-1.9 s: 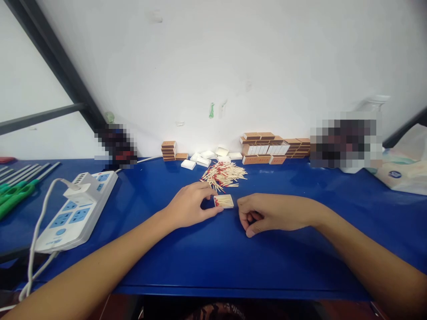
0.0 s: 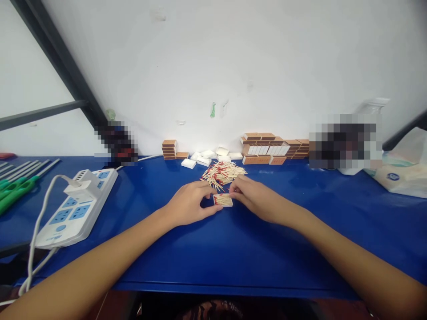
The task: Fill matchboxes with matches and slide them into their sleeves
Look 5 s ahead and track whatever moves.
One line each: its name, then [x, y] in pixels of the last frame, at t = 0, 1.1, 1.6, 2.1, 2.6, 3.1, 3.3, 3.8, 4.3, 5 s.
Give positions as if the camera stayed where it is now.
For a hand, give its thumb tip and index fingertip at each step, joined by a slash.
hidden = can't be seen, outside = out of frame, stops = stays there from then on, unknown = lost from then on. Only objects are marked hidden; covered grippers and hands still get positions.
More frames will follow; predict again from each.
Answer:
red-tipped match: hidden hidden hidden [227, 189] [233, 192] [233, 192] [231, 194] [227, 196] [225, 201] hidden
right hand: [232, 192]/[234, 198] [225, 202]/[229, 204] [223, 186]/[227, 189] [233, 191]/[238, 195] [232, 191]/[240, 194] [234, 189]/[243, 193] [231, 191]/[236, 196] [229, 195]/[235, 199] [225, 195]/[225, 201] [222, 203]/[225, 205]

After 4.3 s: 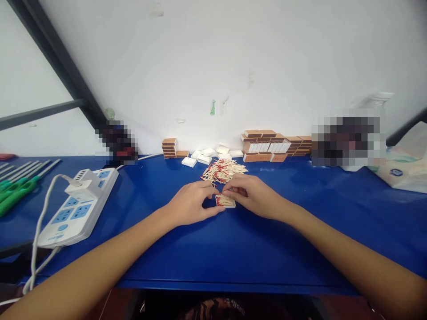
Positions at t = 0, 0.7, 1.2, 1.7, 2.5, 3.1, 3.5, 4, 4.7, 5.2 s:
left hand: [224, 209]/[219, 200] [225, 209]/[218, 202] [224, 209]/[218, 201] [226, 216]/[222, 204] [225, 213]/[221, 202] [227, 217]/[223, 206] [222, 209]/[215, 201] [222, 210]/[218, 201] [225, 216]/[221, 205] [222, 207]/[219, 198]
right hand: [225, 192]/[225, 198] [222, 201]/[225, 203] [226, 195]/[227, 199] [238, 190]/[241, 193] [236, 188]/[240, 192] [230, 191]/[229, 193] [231, 191]/[235, 197] [229, 192]/[232, 196] [240, 183]/[244, 186] [230, 187]/[227, 186]

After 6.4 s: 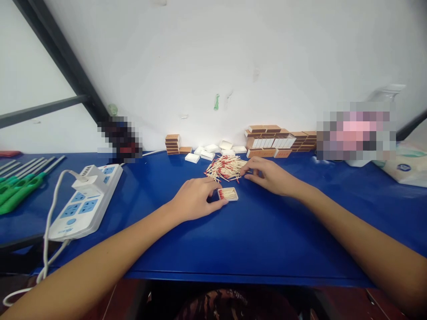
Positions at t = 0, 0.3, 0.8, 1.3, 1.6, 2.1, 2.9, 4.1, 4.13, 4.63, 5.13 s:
right hand: [246, 174]/[243, 176] [241, 178]/[234, 177] [240, 178]/[238, 181] [240, 179]/[243, 183] [239, 180]/[242, 183] [241, 182]/[245, 183] [248, 174]/[250, 179] [242, 180]/[245, 184] [241, 180]/[245, 183] [244, 180]/[248, 183] [241, 181]/[245, 185]

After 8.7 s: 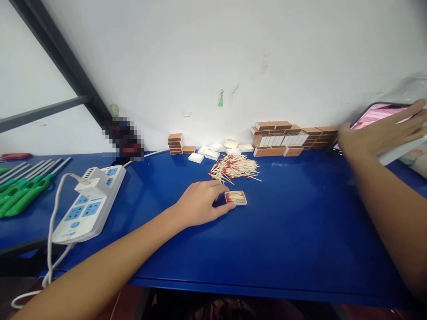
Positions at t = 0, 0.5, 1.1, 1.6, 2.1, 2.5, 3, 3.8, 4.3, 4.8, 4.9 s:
red-tipped match: [255, 179] [255, 179] [251, 177] [252, 177] [236, 192] [236, 193] hidden hidden hidden hidden hidden
red-tipped match: hidden hidden hidden hidden hidden hidden [249, 174] [255, 179] [238, 192] hidden hidden
right hand: [341, 123]/[422, 104] [334, 116]/[355, 94] [252, 179]/[258, 180] [255, 175]/[258, 180] [241, 192]/[243, 198] [240, 193]/[243, 198] [251, 176]/[253, 177] [257, 176]/[261, 180] [244, 190]/[249, 195] [252, 177]/[255, 180] [257, 173]/[260, 174]

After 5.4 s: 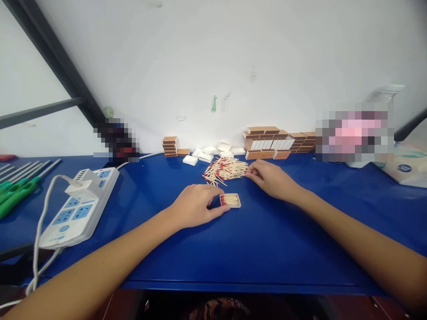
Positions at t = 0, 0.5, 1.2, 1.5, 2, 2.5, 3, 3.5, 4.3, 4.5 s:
red-tipped match: [246, 173] [252, 173] [226, 191] [226, 191] [228, 193] [227, 193] hidden hidden hidden hidden
red-tipped match: hidden [248, 180] hidden hidden hidden hidden [241, 179] [247, 180] [240, 181] [229, 193]
right hand: [246, 173]/[250, 176] [253, 172]/[255, 176] [229, 194]/[234, 197] [230, 196]/[233, 198] [234, 194]/[237, 198] [233, 196]/[235, 200] [243, 179]/[245, 182] [253, 178]/[255, 182] [244, 179]/[247, 182] [236, 193]/[240, 198]

